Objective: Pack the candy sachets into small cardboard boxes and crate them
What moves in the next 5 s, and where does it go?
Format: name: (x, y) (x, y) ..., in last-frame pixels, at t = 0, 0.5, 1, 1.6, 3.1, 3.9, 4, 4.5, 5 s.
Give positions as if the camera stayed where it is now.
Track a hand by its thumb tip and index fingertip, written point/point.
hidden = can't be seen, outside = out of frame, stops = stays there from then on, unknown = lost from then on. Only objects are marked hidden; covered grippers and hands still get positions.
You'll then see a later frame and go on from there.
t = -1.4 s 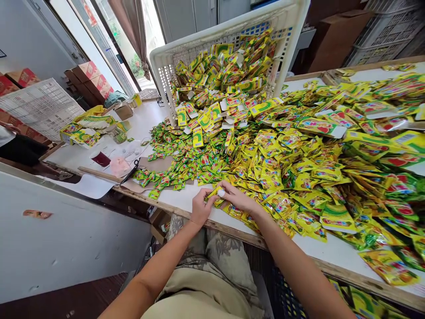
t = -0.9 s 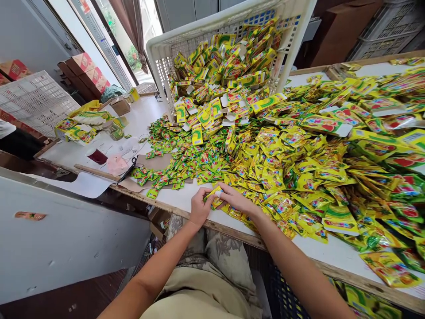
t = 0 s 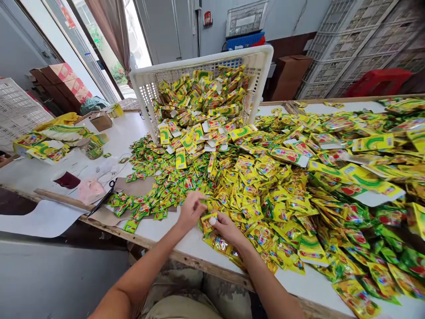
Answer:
stack of yellow and green candy sachets: (209, 222) (208, 227) (177, 221) (225, 233) (213, 226) (235, 225) (232, 222) (217, 209) (207, 218)
small yellow candy box: (181, 158) (181, 158) (185, 168) (192, 186) (194, 186) (192, 217) (191, 224) (196, 232) (196, 240)
small yellow candy box: (189, 142) (189, 142) (200, 144) (219, 192) stops
left hand: (203, 202)/(203, 199) (184, 142)/(178, 141) (201, 156)/(197, 150) (200, 202)/(198, 190) (209, 217)/(208, 220) (190, 210)/(202, 210) (193, 215)/(204, 217) (200, 238)/(209, 232) (204, 243)/(208, 243)
right hand: (208, 221)/(207, 223) (208, 224)/(205, 221) (178, 225)/(174, 220) (223, 230)/(224, 222) (208, 223)/(207, 215) (225, 227)/(227, 223) (223, 224)/(226, 220) (209, 213)/(211, 209) (214, 223)/(209, 220)

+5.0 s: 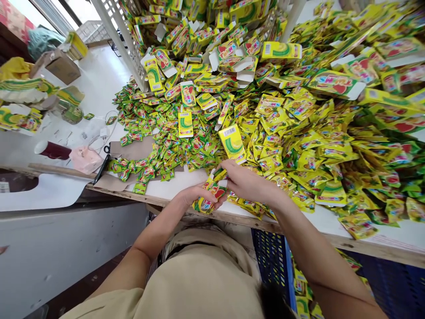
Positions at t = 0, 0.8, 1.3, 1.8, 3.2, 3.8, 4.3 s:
small yellow candy box: (209, 199) (212, 195) (211, 196) (216, 195) (218, 189) stops
left hand: (219, 203)/(222, 200) (221, 194)/(217, 187) (219, 196)/(215, 188) (222, 198)/(219, 188) (221, 196)/(218, 189) (222, 200)/(219, 191) (223, 201)/(220, 193)
right hand: (227, 180)/(221, 177) (224, 179)/(216, 180) (223, 185)/(212, 187) (226, 183)/(220, 184) (229, 177)/(222, 176) (227, 183)/(219, 182) (229, 177)/(223, 176)

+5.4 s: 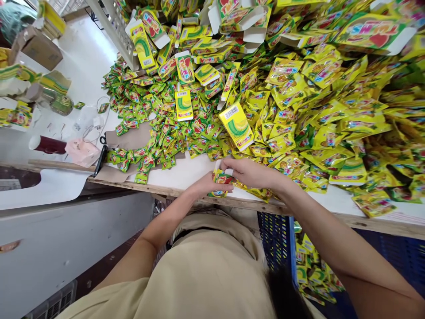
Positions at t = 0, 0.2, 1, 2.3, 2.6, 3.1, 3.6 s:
left hand: (235, 189)/(231, 184) (235, 190)/(232, 183) (236, 190)/(232, 184) (228, 178)/(221, 165) (219, 175)/(217, 167) (222, 175)/(220, 168) (223, 173)/(221, 168)
right hand: (232, 172)/(223, 175) (232, 174)/(224, 178) (230, 172)/(224, 176) (231, 173)/(219, 171) (226, 171)/(229, 165) (223, 175)/(226, 170) (224, 175)/(226, 172)

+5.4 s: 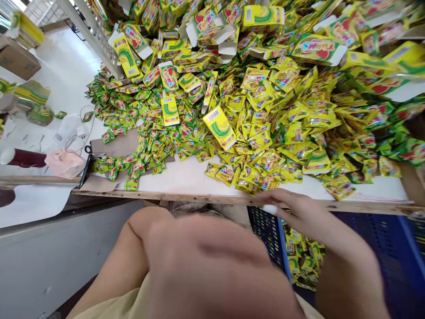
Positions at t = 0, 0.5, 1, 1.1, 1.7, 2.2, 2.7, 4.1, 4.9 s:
stack of yellow and green candy sachets: hidden hidden hidden hidden (210, 170) (202, 165) (198, 161) (209, 170) (226, 169)
right hand: (272, 208)/(258, 201) (237, 207)/(219, 204) (206, 157)/(194, 148) (205, 153)/(197, 150) (214, 170)/(217, 171) (208, 161)/(213, 163) (205, 163)/(209, 165) (212, 172)/(210, 174) (224, 170)/(226, 165)

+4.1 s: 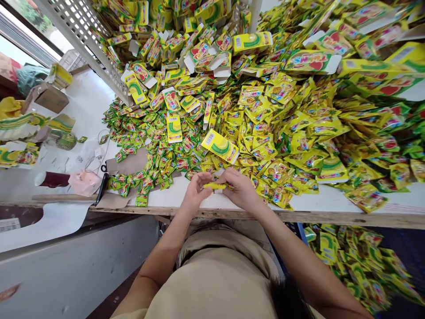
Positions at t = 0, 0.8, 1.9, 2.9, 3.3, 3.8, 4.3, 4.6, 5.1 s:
small yellow candy box: (220, 147) (220, 146) (215, 188) (219, 195) (221, 198) (224, 196) (217, 188) (216, 191) (212, 192)
stack of yellow and green candy sachets: (214, 184) (232, 183) (222, 168) hidden hidden hidden hidden hidden hidden
left hand: (211, 183)/(210, 179) (219, 155)/(204, 138) (219, 187)/(219, 187) (220, 195)/(222, 192) (221, 197)/(226, 192) (224, 193)/(227, 191) (220, 188)/(222, 184) (218, 190)/(218, 183) (218, 194)/(217, 188)
right hand: (218, 187)/(216, 188) (230, 184)/(232, 178) (226, 172)/(220, 165) (213, 178)/(208, 170) (217, 175)/(211, 170) (222, 177)/(220, 173) (227, 174)/(221, 173) (228, 178)/(221, 174) (221, 180)/(215, 182)

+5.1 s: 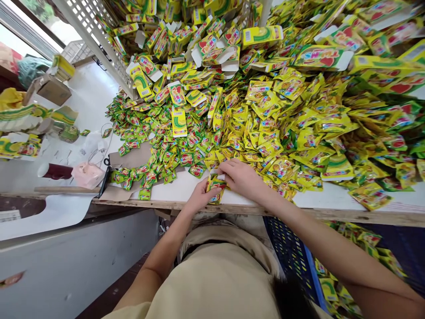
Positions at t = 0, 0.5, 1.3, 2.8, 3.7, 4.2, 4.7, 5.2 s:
left hand: (221, 188)/(220, 183) (223, 190)/(218, 184) (226, 193)/(223, 182) (212, 185)/(222, 184) (215, 185)/(214, 182) (214, 181)/(216, 180) (214, 181)/(215, 183) (214, 184)/(215, 182)
right hand: (225, 175)/(219, 176) (218, 182)/(211, 180) (217, 186)/(210, 190) (219, 187)/(222, 181) (220, 185)/(221, 185) (221, 182)/(223, 183) stops

